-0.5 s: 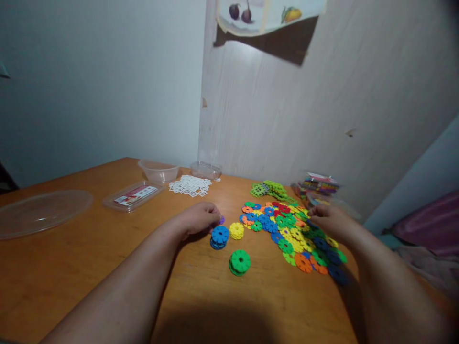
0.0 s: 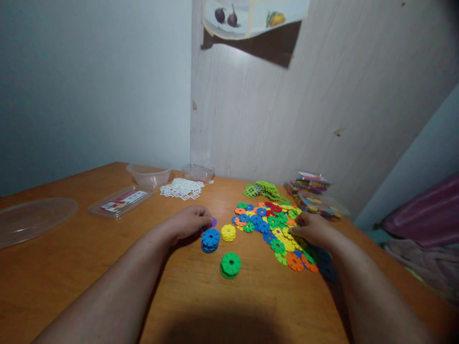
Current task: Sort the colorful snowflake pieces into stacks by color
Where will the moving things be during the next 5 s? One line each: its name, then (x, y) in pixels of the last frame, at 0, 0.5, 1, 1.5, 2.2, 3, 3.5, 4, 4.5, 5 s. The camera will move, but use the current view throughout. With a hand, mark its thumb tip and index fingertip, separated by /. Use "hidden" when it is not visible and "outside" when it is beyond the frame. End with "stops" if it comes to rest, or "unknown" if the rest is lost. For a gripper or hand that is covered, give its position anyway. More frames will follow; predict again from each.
yellow snowflake piece: (290, 232) (287, 231) (262, 219) (231, 228) (228, 231) (228, 231) (228, 231) hidden hidden hidden
yellow snowflake piece: hidden hidden hidden hidden hidden (285, 235) (240, 227) (228, 232) stops
right hand: (291, 230)/(297, 227) (291, 231)/(294, 232) (267, 216)/(273, 226) (238, 226)/(241, 233) (252, 219)/(260, 228) (288, 235)/(294, 234) (246, 224)/(250, 229) (234, 226)/(239, 231) (283, 228)/(294, 232) (290, 248)/(292, 241)

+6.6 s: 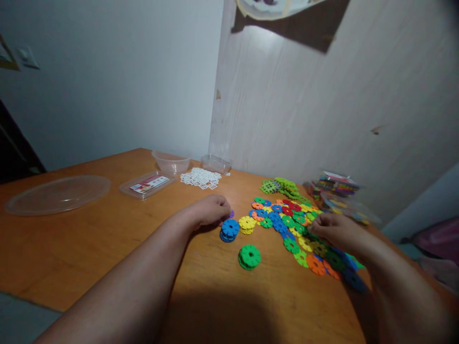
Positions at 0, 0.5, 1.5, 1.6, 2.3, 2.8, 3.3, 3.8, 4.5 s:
yellow snowflake piece: (303, 243) (303, 240) (246, 223) (247, 223) (247, 221) (247, 221) (247, 221) (247, 221) hidden
yellow snowflake piece: hidden hidden hidden hidden hidden (317, 249) (311, 245) (274, 219) (247, 222)
left hand: (236, 215)/(229, 219) (235, 215)/(230, 217) (242, 209)/(239, 214) (242, 208)/(240, 213) (241, 206)/(241, 209) stops
right hand: (306, 229)/(317, 232) (303, 244)/(312, 240) (257, 222)/(259, 224) (256, 223)/(259, 224) (262, 218)/(267, 222) (319, 247)/(328, 247) (314, 247)/(321, 244) (281, 216)/(287, 223) (256, 222)/(256, 223)

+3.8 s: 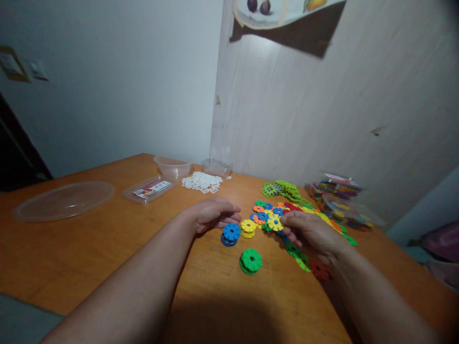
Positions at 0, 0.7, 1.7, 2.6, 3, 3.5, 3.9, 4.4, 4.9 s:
yellow snowflake piece: (275, 223) (248, 226) stops
green snowflake piece: (293, 249) (293, 249) (293, 249) (290, 242) (272, 239) (256, 250) (257, 249) (252, 261) (252, 260)
right hand: (282, 220)/(288, 226) (257, 226)/(257, 227) (305, 213)/(307, 213) (293, 247)/(299, 245) (275, 236)/(281, 245) (260, 243)/(269, 256) (264, 240)/(275, 265) (259, 248)/(271, 259) (250, 279)/(254, 263)

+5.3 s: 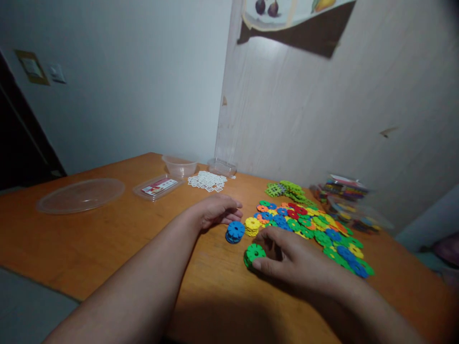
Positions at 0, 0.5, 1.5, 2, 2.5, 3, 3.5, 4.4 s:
green snowflake piece: hidden (321, 238) (271, 253) (272, 254) (272, 254) hidden hidden hidden
green snowflake piece: (271, 226) (271, 226) (271, 226) (271, 225) (277, 232) (273, 252) stops
right hand: (260, 263)/(264, 256) (325, 235)/(329, 235) (276, 250)/(277, 245) (272, 228)/(271, 226) (283, 225)/(291, 237) (280, 243)/(289, 250) (313, 262)/(319, 257) (339, 260)/(348, 260)

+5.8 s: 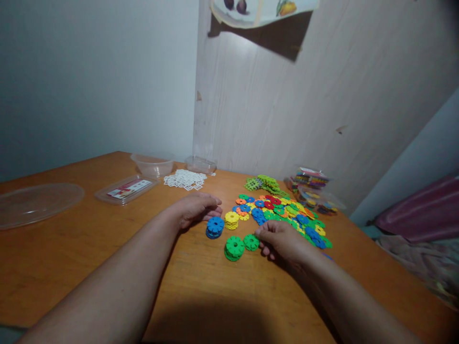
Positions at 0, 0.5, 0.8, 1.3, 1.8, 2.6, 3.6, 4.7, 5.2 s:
green snowflake piece: hidden hidden hidden (300, 232) (263, 234) (252, 241) (252, 241) hidden hidden
green snowflake piece: hidden hidden hidden hidden hidden (291, 225) (269, 229) (252, 240) (252, 240)
right hand: (255, 232)/(262, 239) (305, 226)/(314, 235) (293, 233)/(307, 239) (303, 229)/(312, 239) (268, 225)/(276, 240) (297, 224)/(297, 224) (273, 222)/(280, 236) (248, 250)/(254, 244) (285, 221)/(286, 222)

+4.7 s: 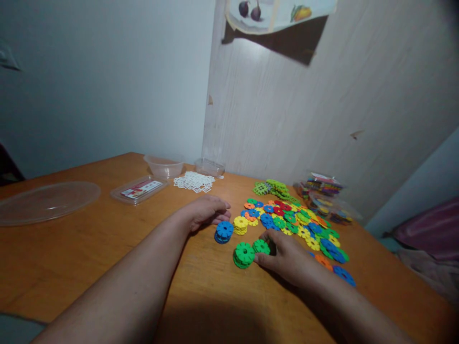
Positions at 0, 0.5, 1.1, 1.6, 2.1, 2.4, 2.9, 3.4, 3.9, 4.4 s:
right hand: (257, 257)/(263, 251) (295, 228)/(296, 229) (288, 222)/(296, 223) (266, 259)/(266, 246) (266, 255)/(267, 248) (265, 259)/(264, 250) (263, 260)/(261, 249) (272, 243)/(272, 238) (290, 232)/(301, 234) (291, 232)/(299, 232)

